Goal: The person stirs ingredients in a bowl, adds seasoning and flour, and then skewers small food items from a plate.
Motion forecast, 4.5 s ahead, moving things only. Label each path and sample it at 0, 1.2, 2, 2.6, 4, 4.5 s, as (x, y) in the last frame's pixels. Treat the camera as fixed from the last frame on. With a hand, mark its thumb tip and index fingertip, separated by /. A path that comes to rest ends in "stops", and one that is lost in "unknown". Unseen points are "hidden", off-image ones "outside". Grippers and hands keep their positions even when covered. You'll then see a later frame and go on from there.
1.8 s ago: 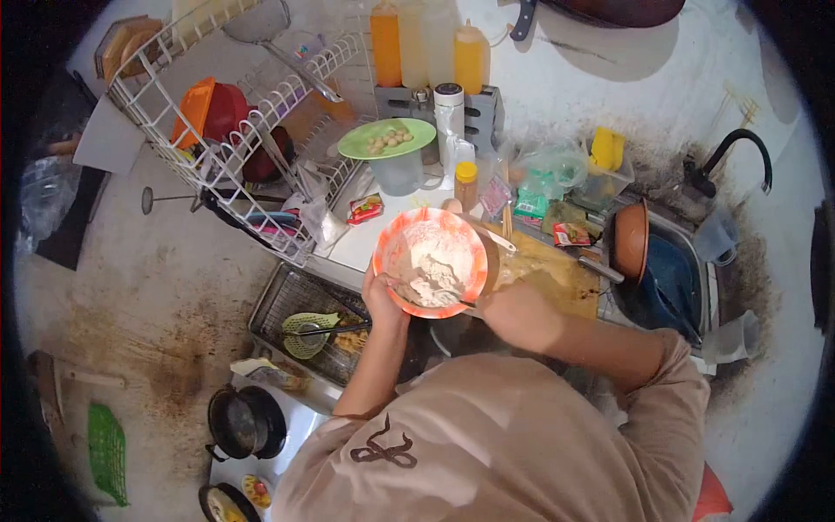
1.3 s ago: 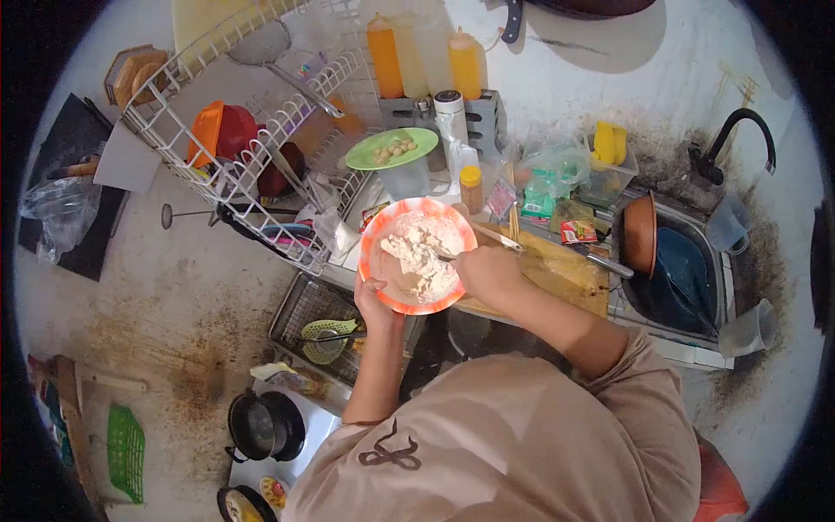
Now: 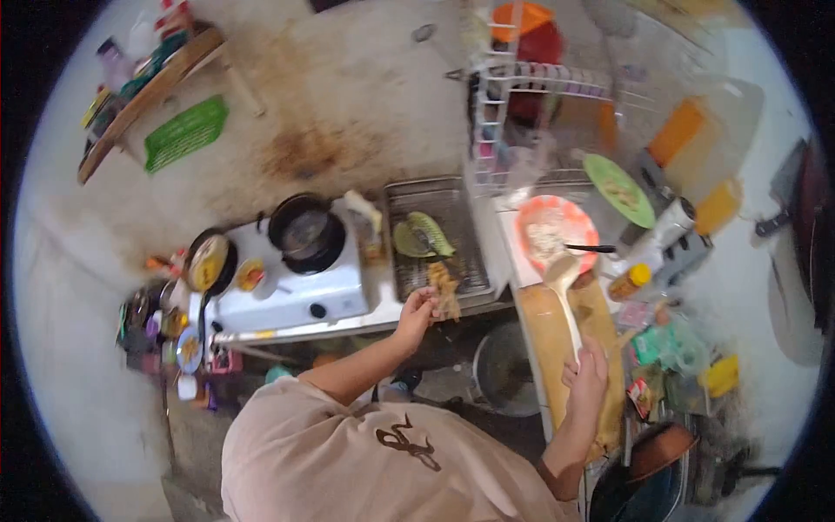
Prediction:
cream plastic ladle: (566, 298) (293, 217) (286, 210) (297, 226) (283, 242) (291, 230)
left hand: (430, 301)/(432, 290) (200, 296)/(201, 293) (197, 291)/(198, 288) (186, 302)/(185, 299) (184, 312)/(184, 309) (184, 307)/(184, 306)
right hand: (582, 347)/(578, 337) (300, 224)/(306, 225) (300, 209)/(305, 212) (305, 229)/(309, 228) (291, 241)/(296, 244) (300, 230)/(304, 233)

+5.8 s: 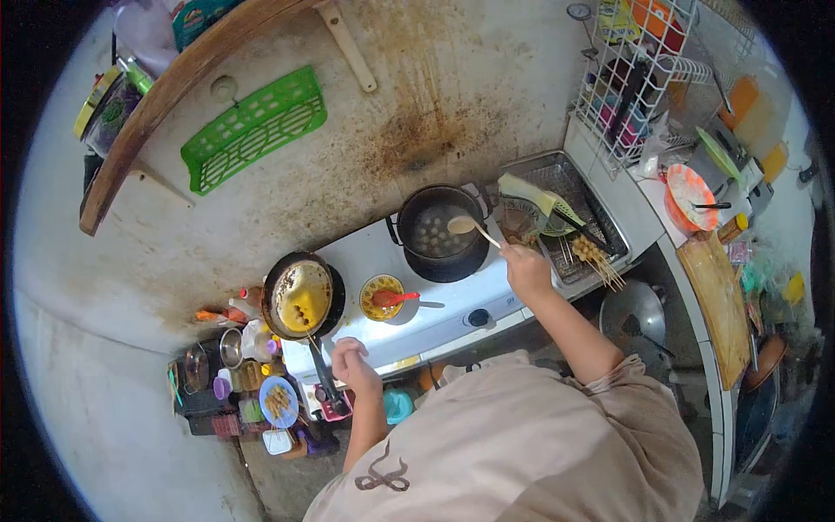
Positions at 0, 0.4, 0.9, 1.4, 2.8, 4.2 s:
cream plastic ladle: (476, 230) (461, 224) (458, 222) (462, 218) (795, 382) (774, 432)
left hand: (353, 348)/(357, 347) (358, 350)/(360, 348) (343, 370)/(346, 368) (345, 361)/(348, 358) (673, 305)/(668, 306) (723, 342)/(723, 343)
right hand: (506, 256)/(503, 246) (479, 236)/(478, 231) (470, 229)/(473, 230) (478, 212)/(483, 216) unknown

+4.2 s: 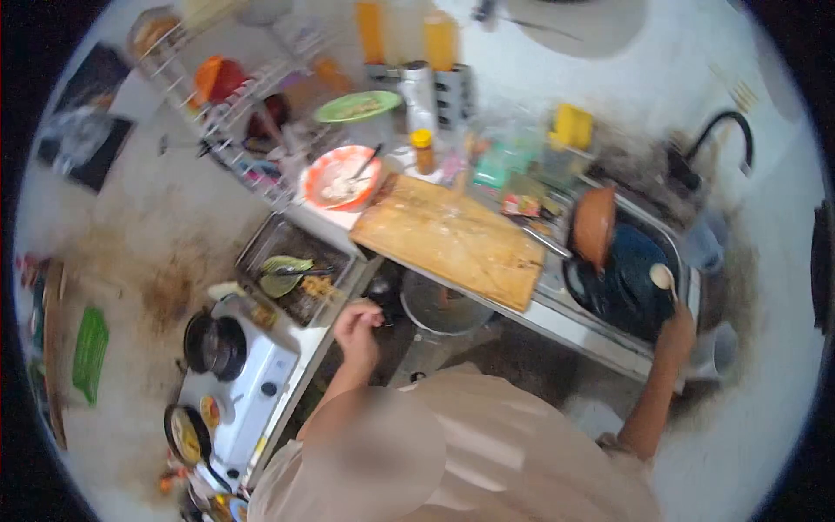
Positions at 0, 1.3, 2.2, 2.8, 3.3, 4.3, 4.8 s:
metal spoon: (365, 163) (365, 163) (365, 163) (365, 163) (365, 163) (352, 178) (346, 176)
cream plastic ladle: (669, 288) (472, 221) (467, 218) (412, 183) hidden hidden hidden
left hand: (370, 314)/(375, 313) (326, 355)/(333, 357) (303, 211)/(302, 209) (315, 204)/(296, 186) (322, 208)/(291, 182) (326, 206)/(292, 184) (325, 201)/(296, 179)
right hand: (679, 314)/(682, 300) (507, 245)/(497, 235) (496, 231)/(493, 230) (430, 182)/(429, 164) (328, 191)/(322, 189) (353, 172)/(355, 174) (354, 174)/(358, 174)

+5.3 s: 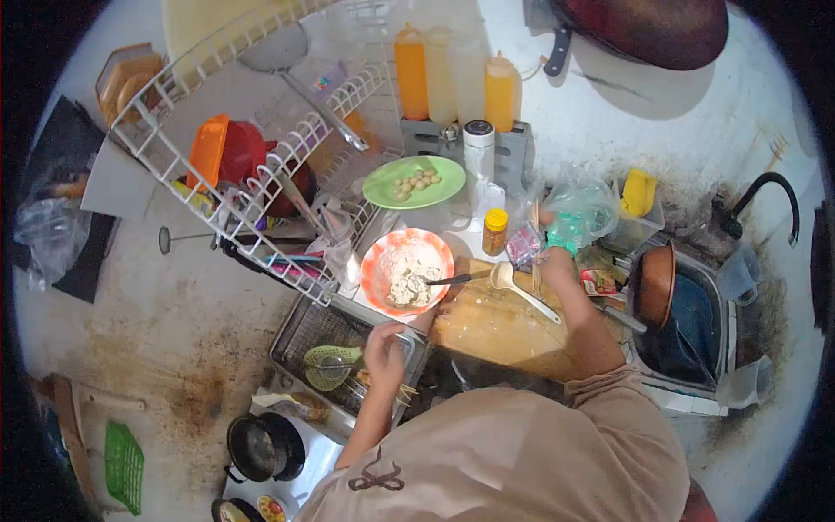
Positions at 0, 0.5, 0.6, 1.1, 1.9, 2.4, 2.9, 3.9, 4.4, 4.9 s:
bundle of bamboo skewers: (536, 274) (550, 259) (552, 269) (581, 274) (570, 302) (583, 298) (573, 306) (532, 232) stops
left hand: (393, 337)/(399, 329) (531, 304)/(534, 296) (546, 295)/(551, 295) (577, 309)/(581, 314) (570, 326)/(574, 336) (579, 326)/(570, 346) (568, 342)/(561, 358) (619, 288)/(617, 285) (461, 279)/(469, 278) (363, 330)/(370, 325)
right hand: (534, 259)/(543, 260) (556, 282)/(556, 284) (557, 295)/(555, 296) (592, 267)/(592, 263) (604, 255)/(621, 231) (634, 249)/(638, 233) (634, 266)/(640, 237) (622, 373)/(626, 368) (455, 282)/(445, 277) (454, 216)/(452, 210)

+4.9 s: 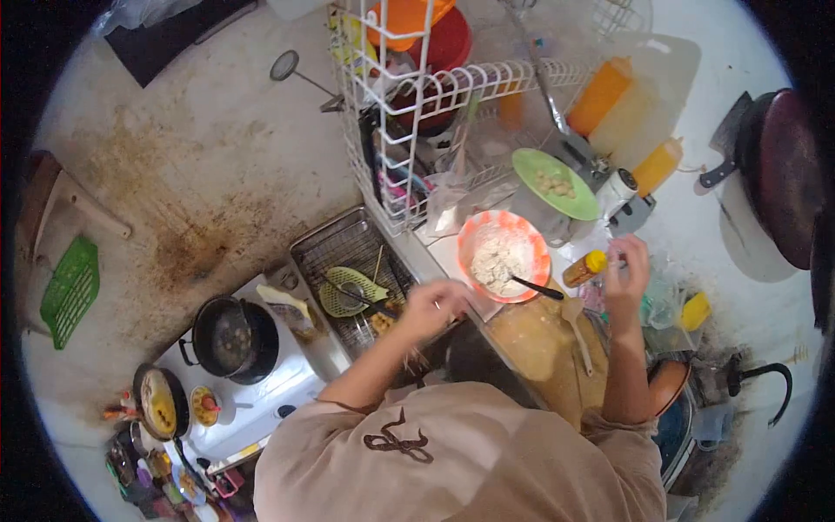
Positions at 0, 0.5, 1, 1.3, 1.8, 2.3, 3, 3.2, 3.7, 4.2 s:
single bamboo skewer: (378, 265) (393, 280) (414, 302) (441, 324) (464, 313) (571, 316) (605, 344) (602, 346) (582, 348) (542, 305)
small pale dough ball: hidden hidden hidden hidden hidden (640, 284) (682, 332) (674, 331) (632, 343) (559, 288)
left hand: (457, 291)/(467, 290) (391, 246)/(385, 253) (391, 329)/(394, 318) (403, 364)/(416, 339) (443, 352)/(455, 339) (522, 351)/(532, 337) (549, 369)/(560, 362) (549, 371)/(559, 364) (543, 368)/(554, 361) (501, 342)/(512, 335)
right hand: (614, 250)/(615, 244) (623, 295)/(625, 290) (616, 243)/(615, 231) (549, 196)/(543, 184) (546, 181)/(542, 176) (643, 290)/(642, 267) (683, 338)/(685, 318) (675, 338)/(676, 318) (629, 344)/(639, 323) (638, 257)/(645, 230)

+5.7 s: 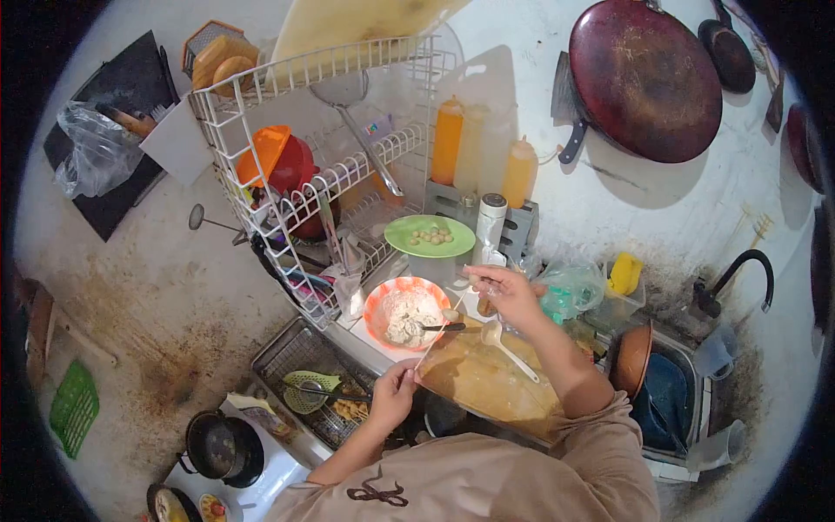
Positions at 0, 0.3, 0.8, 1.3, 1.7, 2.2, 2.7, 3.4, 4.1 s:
single bamboo skewer: (437, 335) (440, 338) (433, 344) (421, 351) (396, 339) (382, 338) (422, 324) (433, 353) (435, 383)
small pale dough ball: (450, 315) (454, 318) (446, 325) (431, 326) (402, 317) (388, 313) (429, 309) (444, 327) (448, 353)
small pale dough ball: (472, 279) (471, 287) (453, 303) (435, 319) (407, 309) (391, 304) (435, 301) (450, 320) (453, 346)
small pale dough ball: hidden hidden hidden hidden hidden (434, 234) (448, 273) (461, 307) (458, 342)
left hand: (414, 371)/(422, 363) (416, 374)/(425, 365) (408, 382)/(416, 371) (398, 388)/(405, 373) (382, 378)/(388, 369) (368, 377)/(374, 367) (397, 371)/(404, 360) (411, 387)/(420, 379) (420, 419)/(424, 409)
right hand: (478, 288)/(467, 271) (476, 296)/(466, 278) (472, 315)/(452, 297) (450, 328)/(430, 308) (443, 239)/(435, 230) (433, 231)/(428, 228) (454, 276)/(440, 263) (462, 311)/(457, 290) (465, 348)/(455, 331)

